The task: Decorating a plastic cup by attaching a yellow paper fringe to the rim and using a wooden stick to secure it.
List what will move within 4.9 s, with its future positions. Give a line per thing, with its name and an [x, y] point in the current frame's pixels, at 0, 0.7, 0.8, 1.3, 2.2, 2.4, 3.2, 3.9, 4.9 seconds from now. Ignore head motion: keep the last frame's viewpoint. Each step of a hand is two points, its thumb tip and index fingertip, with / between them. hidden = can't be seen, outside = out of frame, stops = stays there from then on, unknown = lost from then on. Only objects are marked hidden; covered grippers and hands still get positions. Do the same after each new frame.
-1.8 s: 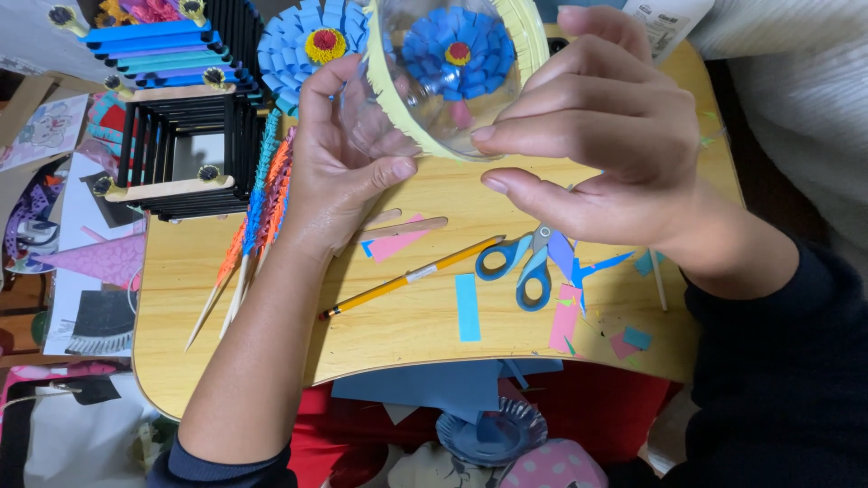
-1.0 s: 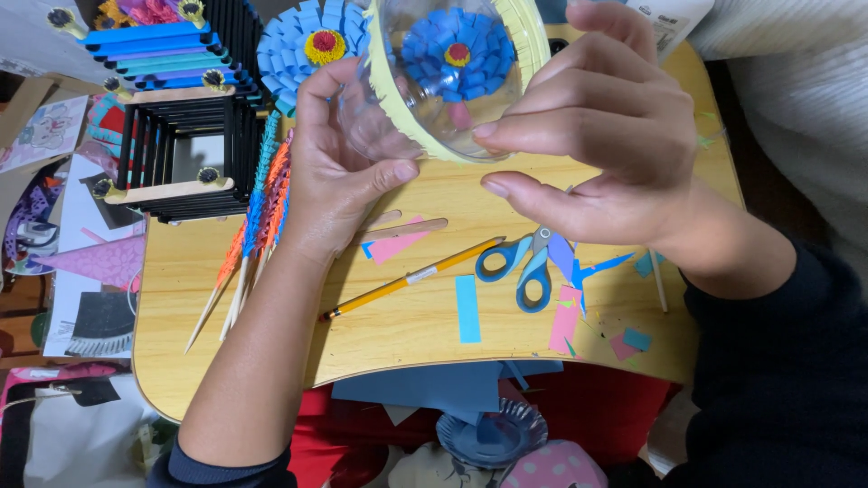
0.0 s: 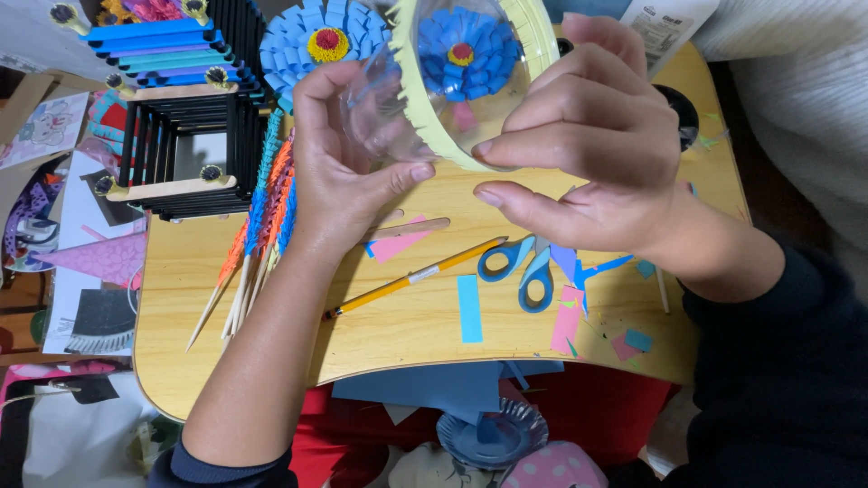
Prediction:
clear plastic cup with yellow paper fringe: [445, 88] [443, 90] [442, 91] [445, 95] [442, 100] [440, 101] [442, 100] [441, 103] [440, 108]
right hand: [472, 175]/[489, 157] [474, 160]/[493, 159] [470, 178]/[491, 159] [472, 161]/[492, 164] [453, 191]/[482, 177] [454, 192]/[480, 175] [466, 178]/[487, 169] [465, 174]/[487, 176] [455, 182]/[480, 183]

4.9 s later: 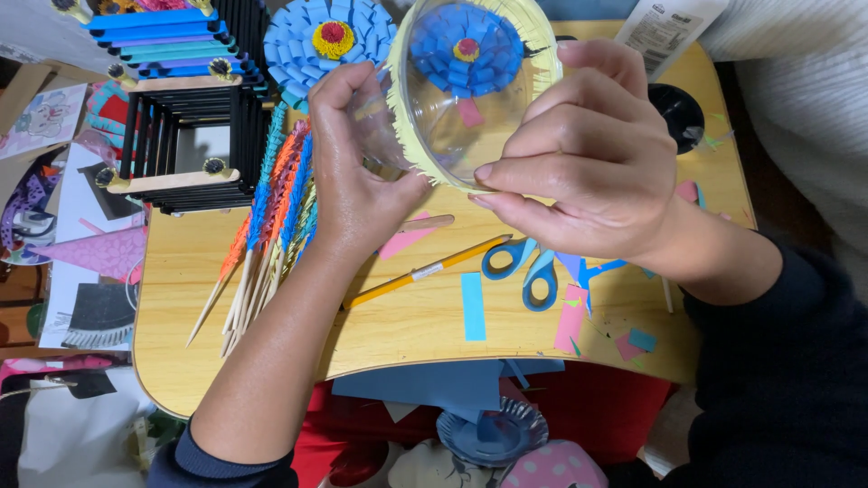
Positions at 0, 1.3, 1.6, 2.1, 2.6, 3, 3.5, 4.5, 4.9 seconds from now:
clear plastic cup with yellow paper fringe: [450, 100] [453, 100] [457, 102] [456, 105] [456, 94] [457, 86] [463, 92] [464, 86] [462, 81]
left hand: [428, 152]/[369, 73] [441, 169]/[398, 79] [454, 161]/[395, 81] [451, 163]/[393, 85] [449, 164]/[394, 82] [461, 168]/[400, 82] [457, 168]/[406, 85] [471, 181]/[400, 80] [466, 173]/[391, 65]
right hand: [465, 176]/[490, 177] [469, 165]/[490, 166] [461, 190]/[484, 171] [457, 170]/[484, 175] [465, 169]/[491, 163] [465, 173]/[488, 153] [459, 174]/[485, 157] [507, 123]/[516, 132] [524, 132]/[519, 106]

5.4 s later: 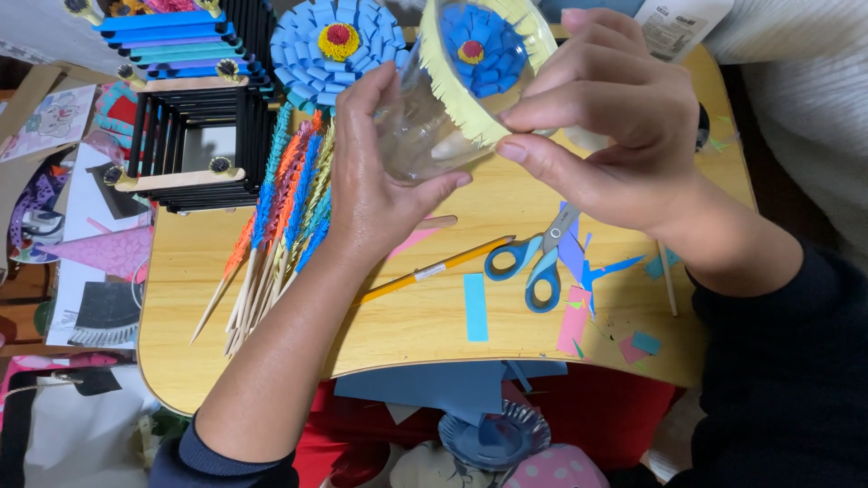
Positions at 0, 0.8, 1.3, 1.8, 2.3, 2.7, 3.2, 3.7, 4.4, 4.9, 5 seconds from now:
left hand: [471, 173]/[387, 66] [466, 174]/[400, 71] [475, 185]/[390, 67] [480, 182]/[389, 64] [465, 174]/[395, 68] [467, 173]/[397, 74] [466, 171]/[395, 86] [471, 172]/[394, 81] [484, 193]/[393, 62] [473, 185]/[400, 64] [474, 184]/[402, 67]
right hand: [501, 129]/[520, 141] [472, 163]/[501, 161] [493, 153]/[512, 163] [493, 149]/[506, 156] [502, 160]/[509, 138] [486, 143]/[500, 131] [494, 126]/[501, 136] [486, 136]/[500, 143] [534, 114]/[505, 117] [517, 102]/[522, 108] [537, 83]/[523, 92]

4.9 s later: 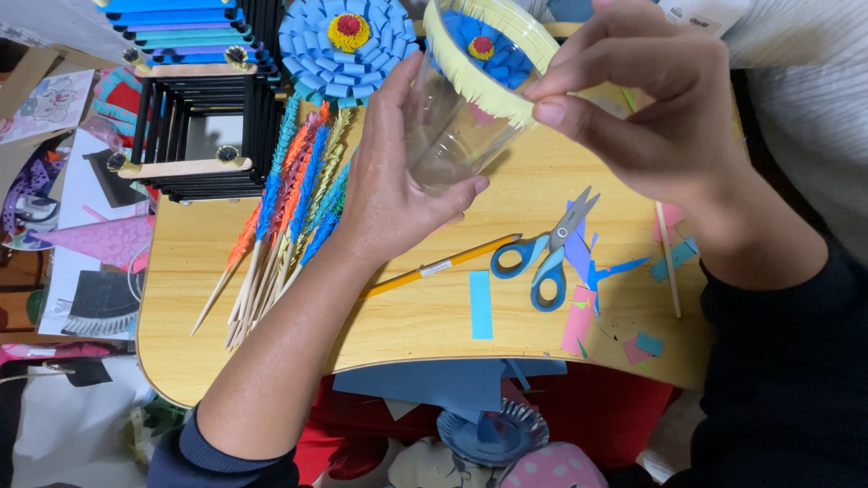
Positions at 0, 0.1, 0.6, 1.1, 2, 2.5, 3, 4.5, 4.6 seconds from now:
clear plastic cup with yellow paper fringe: [476, 92] [477, 92] [478, 90] [482, 91] [481, 91] [465, 86] [471, 98] [463, 111] [463, 112]
left hand: [482, 182]/[414, 57] [483, 181]/[416, 60] [487, 181]/[408, 56] [491, 184]/[402, 50] [480, 172]/[395, 42] [472, 151]/[399, 51] [462, 150]/[402, 57] [472, 139]/[384, 57] [470, 139]/[385, 58]
right hand: [534, 99]/[538, 104] [556, 80]/[539, 88] [562, 73]/[537, 67] [519, 114]/[528, 121] [525, 132]/[535, 140] [511, 169]/[520, 149] [473, 184]/[497, 165] [477, 199]/[494, 182] [476, 194]/[493, 187]

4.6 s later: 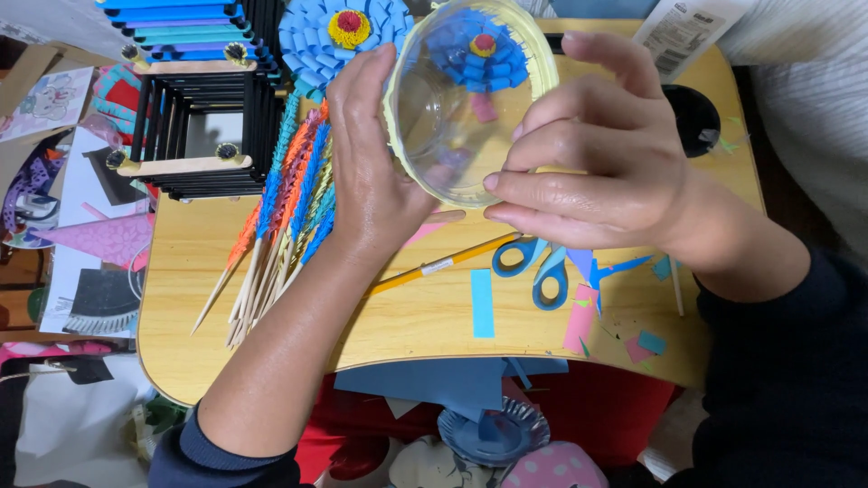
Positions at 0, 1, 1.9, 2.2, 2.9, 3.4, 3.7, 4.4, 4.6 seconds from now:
clear plastic cup with yellow paper fringe: [464, 108] [467, 106] [476, 91] [479, 90] [481, 94] [480, 95] [481, 97] [455, 83] [445, 75]
left hand: [471, 136]/[385, 54] [471, 147]/[383, 59] [488, 169]/[406, 59] [498, 181]/[415, 59] [500, 183]/[420, 66] [497, 182]/[420, 64] [501, 188]/[424, 63] [473, 163]/[403, 60] [465, 149]/[384, 49]
right hand: [477, 192]/[494, 185] [479, 202]/[499, 180] [493, 173]/[516, 160] [547, 98]/[537, 122] [537, 90]/[538, 111] [539, 94]/[532, 101] [546, 82]/[545, 85] unknown

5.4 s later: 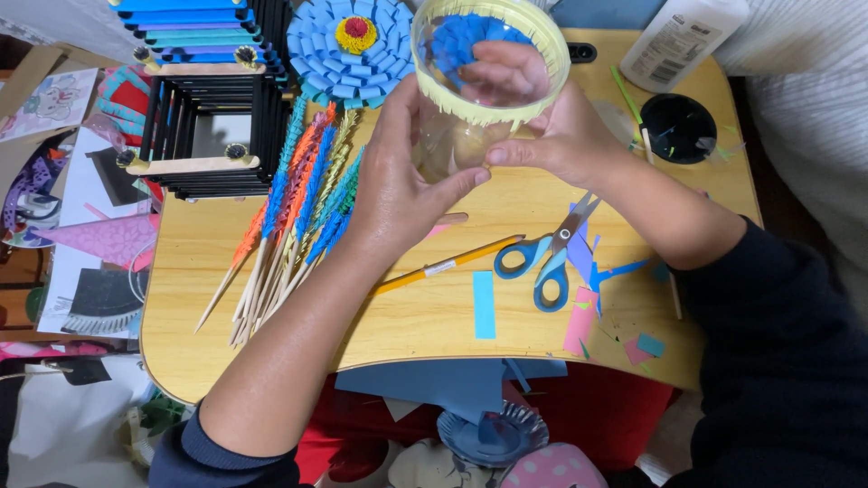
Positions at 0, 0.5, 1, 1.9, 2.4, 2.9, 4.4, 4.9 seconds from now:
clear plastic cup with yellow paper fringe: [479, 92] [474, 84] [485, 79] [462, 99] [473, 132] [468, 116] [456, 135] [460, 138]
left hand: [485, 168]/[428, 71] [467, 146]/[439, 73] [326, 74]/[359, 103] [442, 123]/[452, 122] [422, 112]/[433, 119] [430, 114]/[434, 117] [430, 116]/[433, 119] [424, 115]/[429, 126]
right hand: [488, 158]/[479, 53] [490, 138]/[501, 87] [478, 152]/[501, 34] [452, 183]/[484, 53] [474, 189]/[455, 110] [461, 184]/[468, 73] [471, 189]/[455, 105] [481, 195]/[453, 100]

